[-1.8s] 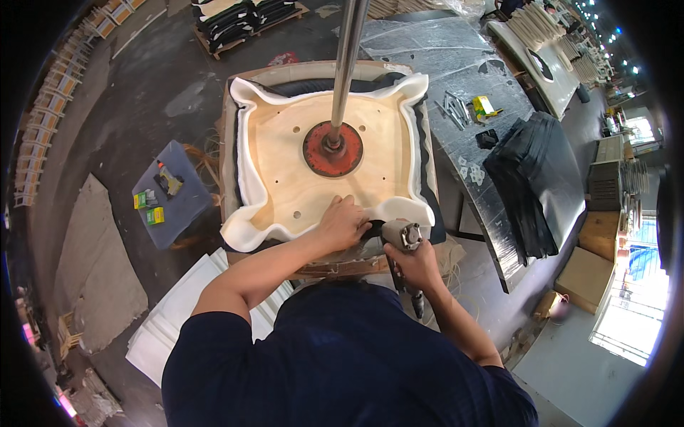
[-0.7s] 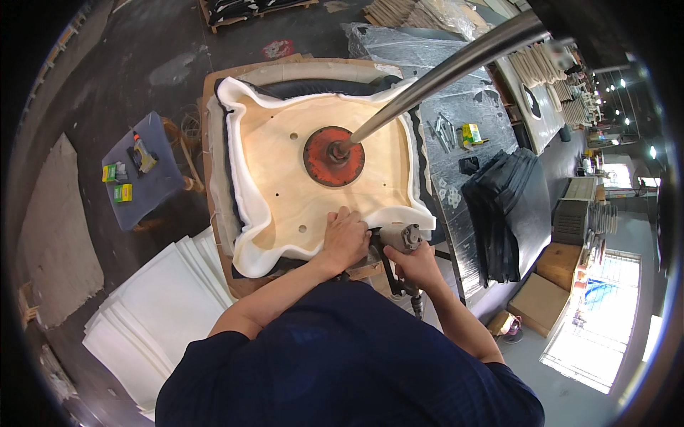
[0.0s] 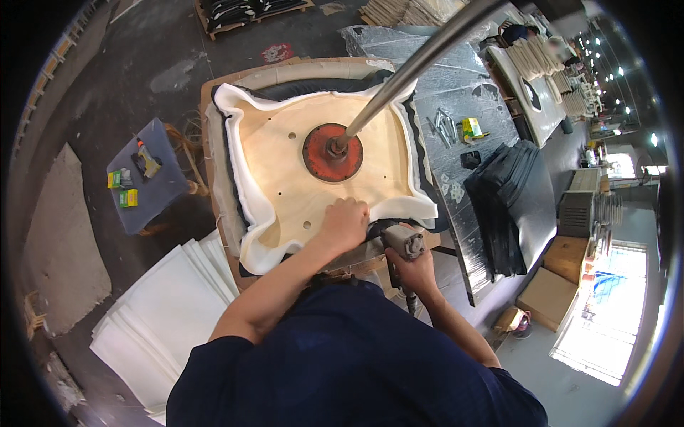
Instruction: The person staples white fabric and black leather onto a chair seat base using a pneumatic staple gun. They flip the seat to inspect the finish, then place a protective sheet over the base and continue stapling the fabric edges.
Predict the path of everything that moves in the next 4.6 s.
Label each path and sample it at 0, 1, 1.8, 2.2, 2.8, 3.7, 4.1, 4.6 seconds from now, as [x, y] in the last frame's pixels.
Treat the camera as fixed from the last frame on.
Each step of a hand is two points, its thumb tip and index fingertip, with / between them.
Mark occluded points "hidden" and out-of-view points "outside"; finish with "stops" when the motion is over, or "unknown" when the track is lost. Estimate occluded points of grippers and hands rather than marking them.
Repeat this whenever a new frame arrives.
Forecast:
pneumatic staple gun: [403, 244] [421, 217] [383, 245] [378, 241] [420, 217] [418, 211] [411, 213] [412, 220]
left hand: [367, 226]/[362, 225] [348, 251]/[341, 251] [354, 238]/[349, 241] [351, 239]/[346, 240] [391, 218]/[382, 213] [389, 218]/[381, 214] [389, 221]/[379, 214] [385, 223]/[377, 220]
right hand: [387, 252]/[399, 227] [408, 225]/[418, 202] [369, 254]/[375, 233] [367, 253]/[374, 229] [410, 228]/[413, 206] [407, 225]/[408, 200] [400, 224]/[403, 199] [402, 234]/[403, 209]

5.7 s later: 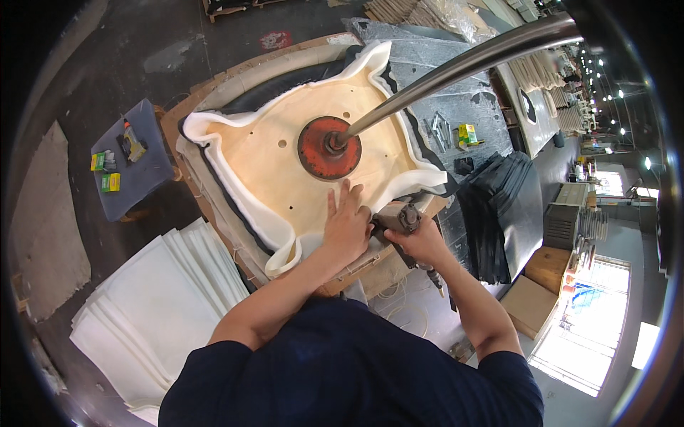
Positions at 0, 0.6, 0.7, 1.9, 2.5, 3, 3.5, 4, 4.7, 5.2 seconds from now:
pneumatic staple gun: [399, 221] [399, 234] [398, 234] [397, 230] [396, 233] [397, 238] [393, 232] [395, 238] [398, 240] [389, 234]
left hand: [369, 226]/[363, 218] [369, 231]/[363, 227] [369, 231]/[363, 227] [367, 230]/[364, 225] [367, 231]/[364, 224] [364, 230]/[361, 222] [366, 230]/[361, 223] [361, 233]/[357, 222] stops
right hand: [386, 234]/[391, 207] [388, 249]/[391, 221] [387, 250]/[391, 222] [386, 245]/[389, 213] [385, 247]/[389, 216] [385, 254]/[390, 223] [380, 245]/[385, 215] [383, 255]/[388, 224] [382, 251]/[389, 223] [375, 248]/[381, 219]

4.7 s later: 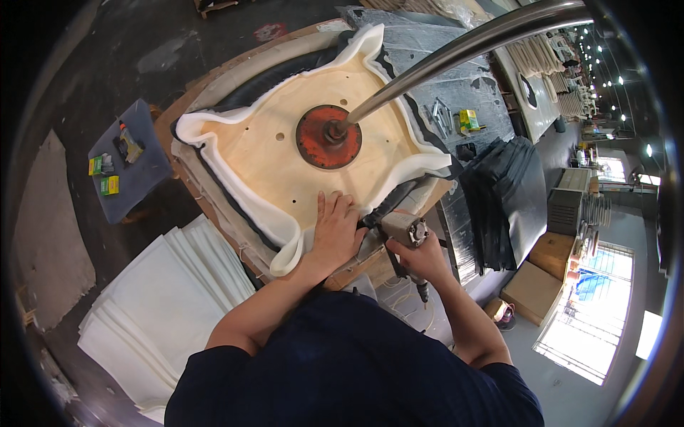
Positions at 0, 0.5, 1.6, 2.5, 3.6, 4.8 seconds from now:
pneumatic staple gun: [404, 233] [395, 227] [392, 235] [398, 237] [402, 269] [404, 292]
left hand: [361, 228]/[358, 220] [363, 226]/[362, 218] [360, 221]/[359, 213] [363, 223]/[359, 192] [355, 261]/[359, 238] [314, 261]/[313, 246]
right hand: [388, 244]/[394, 216] [381, 241]/[386, 211] [378, 249]/[385, 220] [384, 253]/[389, 221] [385, 278]/[400, 251] [390, 309]/[393, 274]

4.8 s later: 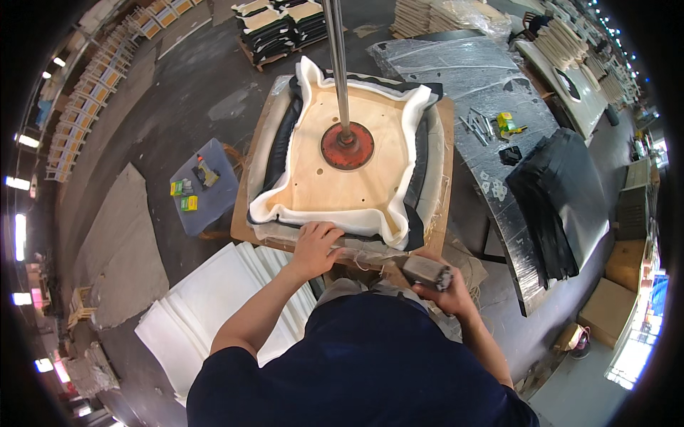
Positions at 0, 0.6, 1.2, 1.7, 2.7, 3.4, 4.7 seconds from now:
pneumatic staple gun: [426, 274] [421, 248] [442, 229] [429, 212] [433, 206] [419, 219] [403, 222]
left hand: [345, 247]/[343, 233] [378, 229]/[377, 226] [401, 221]/[395, 217] [402, 213]/[399, 215] [369, 240]/[365, 235] [373, 234]/[368, 236] [380, 229]/[378, 231]
right hand: [411, 291]/[415, 257] [405, 254]/[418, 228] [426, 234]/[440, 211] [415, 220]/[422, 219] [417, 207]/[426, 213] [406, 230]/[411, 210] [388, 231]/[398, 232]

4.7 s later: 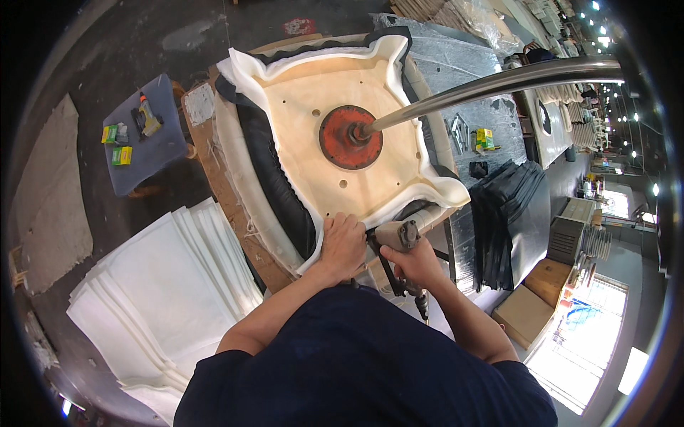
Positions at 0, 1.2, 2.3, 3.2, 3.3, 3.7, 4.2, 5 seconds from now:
pneumatic staple gun: [395, 240] [453, 242] [426, 212] [418, 222] [416, 219] [415, 224] [410, 226] [404, 225]
left hand: [363, 237]/[361, 238] [389, 226]/[389, 215] [399, 216]/[395, 211] [392, 221]/[386, 217] [390, 220]/[385, 215] [387, 222]/[381, 215] [380, 225]/[376, 218] [371, 224]/[373, 203]
right hand: [381, 249]/[386, 247] [433, 252]/[438, 239] [413, 219]/[421, 215] [404, 230]/[414, 229] [404, 227]/[412, 224] [402, 234]/[409, 230] [398, 236]/[406, 237] [389, 236]/[398, 234]

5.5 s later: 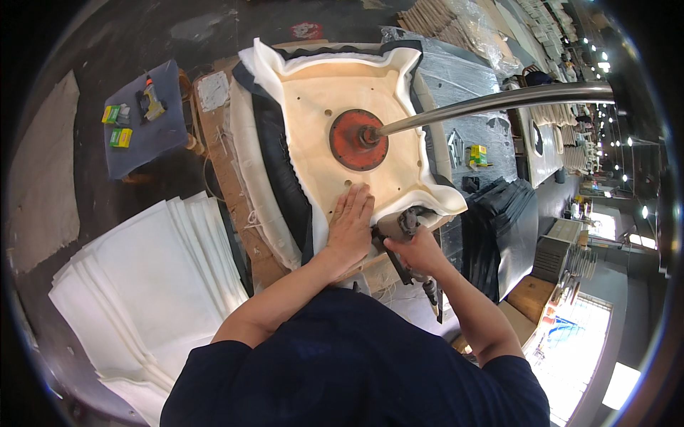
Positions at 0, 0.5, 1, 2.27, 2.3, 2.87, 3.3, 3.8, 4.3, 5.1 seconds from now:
pneumatic staple gun: [399, 231] [398, 234] [404, 241] [447, 271] [447, 274] [405, 277] [410, 266] [419, 244] [420, 233] [419, 233]
plywood chair seat with white padding and black leather: [349, 148] [350, 148] [359, 153] [348, 164] [350, 164] [358, 160] [351, 159] stops
left hand: [367, 225]/[369, 194] [357, 222]/[371, 196] [334, 224]/[339, 206] [313, 252]/[318, 237] [317, 256]/[323, 241] [368, 248]/[379, 239] [382, 236]/[380, 232] [394, 227]/[388, 226] stops
right hand: [385, 242]/[393, 241] [383, 245]/[390, 246] [386, 248]/[402, 225] [432, 273]/[449, 253] [432, 277]/[449, 256] [393, 282]/[404, 264] [397, 270]/[409, 250] [408, 247]/[409, 249] [409, 235]/[412, 240] [406, 237]/[411, 239]

